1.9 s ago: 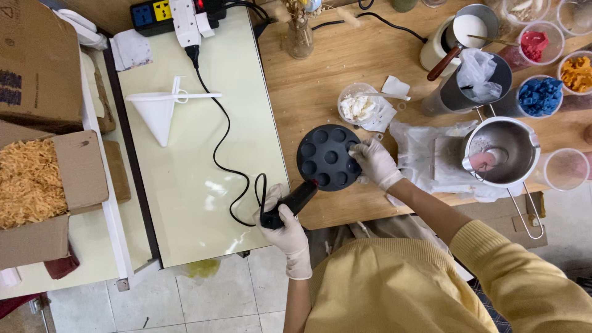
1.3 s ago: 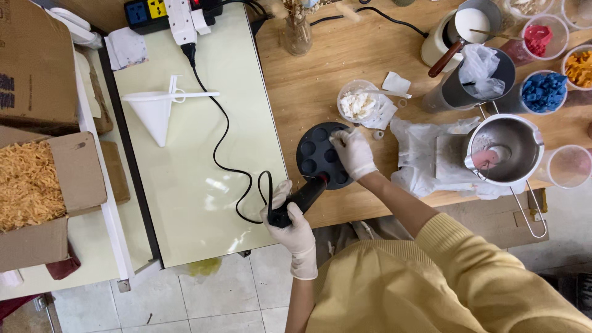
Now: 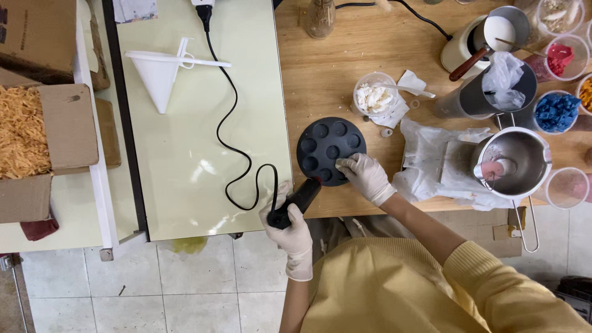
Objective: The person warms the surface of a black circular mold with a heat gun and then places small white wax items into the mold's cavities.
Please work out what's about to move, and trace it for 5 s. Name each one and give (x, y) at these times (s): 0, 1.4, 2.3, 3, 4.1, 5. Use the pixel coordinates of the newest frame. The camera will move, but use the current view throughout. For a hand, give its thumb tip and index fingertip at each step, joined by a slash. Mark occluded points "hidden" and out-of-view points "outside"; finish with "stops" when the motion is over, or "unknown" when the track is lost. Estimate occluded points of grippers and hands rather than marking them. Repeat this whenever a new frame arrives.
black heat gun: (294, 203) (288, 181) (278, 179) (279, 184) (291, 176) (292, 180)
left hand: (290, 202)/(280, 200) (283, 179)/(275, 176) (272, 177)/(266, 172) (277, 179)/(270, 175) (292, 171)/(283, 165) (296, 175)/(285, 170)
right hand: (338, 168)/(339, 162) (327, 167)/(328, 168) (322, 172)/(327, 170) (320, 173)/(323, 168) (322, 163)/(321, 157) (343, 178)/(347, 177)

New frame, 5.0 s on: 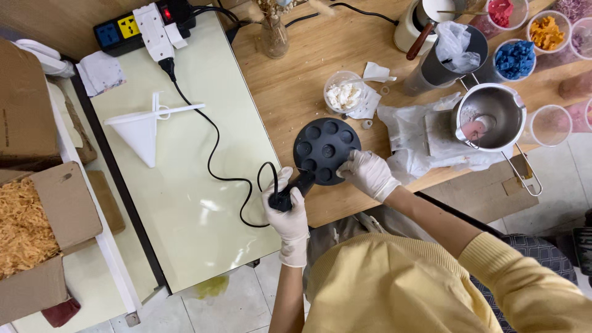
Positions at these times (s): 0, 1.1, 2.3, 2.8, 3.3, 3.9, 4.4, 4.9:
left hand: (293, 186)/(281, 185) (291, 187)/(279, 184) (290, 185)/(280, 184) (293, 186)/(280, 184) (298, 184)/(288, 180) (302, 183)/(294, 178) (301, 184)/(292, 179) (298, 185)/(289, 181)
right hand: (340, 175)/(343, 173) (330, 180)/(333, 178) (332, 180)/(333, 179) (332, 175)/(333, 174) (360, 184)/(363, 180) (335, 187)/(336, 183) (341, 189)/(337, 182) (356, 182)/(353, 169)

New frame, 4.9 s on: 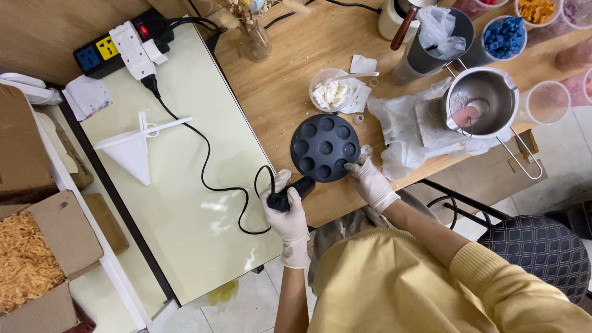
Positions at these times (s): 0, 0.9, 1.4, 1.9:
black heat gun: (290, 194) (287, 206) (291, 211) (297, 212)
left hand: (289, 189)/(280, 185) (289, 199)/(276, 197) (291, 204)/(280, 201) (296, 204)/(284, 202)
right hand: (351, 178)/(347, 166) (349, 145)/(334, 125) (341, 137)/(334, 129) (342, 138)/(336, 130)

